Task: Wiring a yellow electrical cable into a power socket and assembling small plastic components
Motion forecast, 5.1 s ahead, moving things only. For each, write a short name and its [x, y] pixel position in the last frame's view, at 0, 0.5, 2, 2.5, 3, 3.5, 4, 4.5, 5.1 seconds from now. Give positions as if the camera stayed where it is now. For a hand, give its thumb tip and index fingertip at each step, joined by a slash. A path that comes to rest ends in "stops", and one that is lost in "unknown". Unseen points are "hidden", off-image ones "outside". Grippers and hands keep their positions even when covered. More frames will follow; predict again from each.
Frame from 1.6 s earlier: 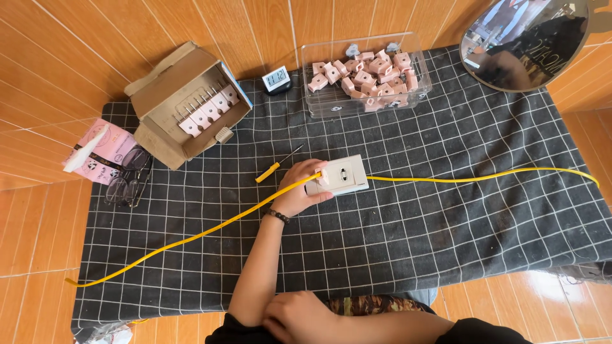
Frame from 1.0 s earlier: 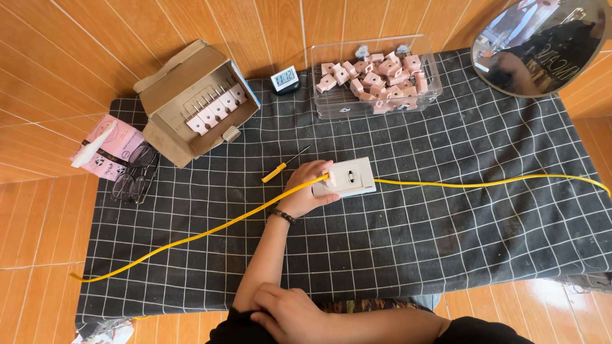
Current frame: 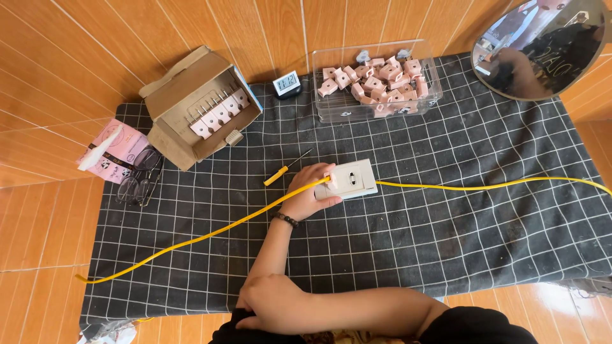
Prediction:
right hand: [239, 328]/[254, 309] [287, 271]/[286, 255] unknown

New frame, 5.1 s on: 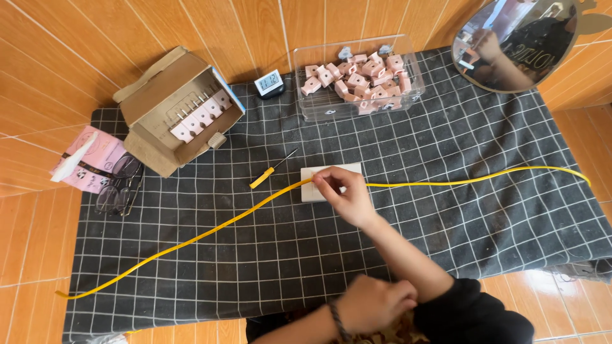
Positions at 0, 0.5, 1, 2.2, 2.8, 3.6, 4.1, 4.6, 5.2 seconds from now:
left hand: [411, 300]/[406, 294] [319, 220]/[299, 184] [328, 206]/[317, 160] [328, 205]/[321, 164] [327, 202]/[322, 166] stops
right hand: [317, 179]/[315, 181] [349, 214]/[348, 161] [339, 210]/[341, 165] [348, 193]/[354, 157] [237, 324]/[233, 312] [248, 317]/[256, 310] [264, 323]/[264, 315] [267, 306]/[269, 302] [275, 308]/[278, 313]

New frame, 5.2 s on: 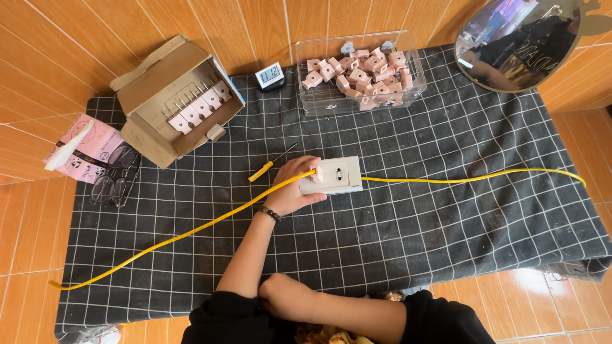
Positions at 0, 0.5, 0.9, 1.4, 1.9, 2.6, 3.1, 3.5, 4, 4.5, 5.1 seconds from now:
right hand: [271, 304]/[273, 309] [263, 305]/[272, 302] [337, 191]/[337, 186] [338, 200]/[340, 146] [337, 201]/[339, 148] [337, 200]/[337, 154] [337, 200]/[335, 153] [337, 200]/[336, 152] [337, 200]/[337, 148] [336, 200]/[336, 150] [336, 200]/[334, 158]

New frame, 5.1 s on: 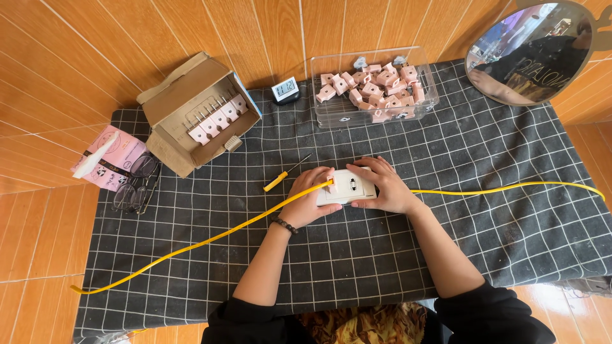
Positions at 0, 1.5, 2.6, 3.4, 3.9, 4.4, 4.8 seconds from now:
pink plug with yellow cable: [332, 184] [332, 185] [333, 185] [332, 185] [329, 179] [354, 180] [352, 182]
left hand: [339, 206]/[333, 165] [339, 206]/[334, 168] [339, 207]/[334, 167] [339, 207]/[333, 168] [335, 184]/[334, 172] [361, 186]/[354, 177] [343, 199]/[338, 163]

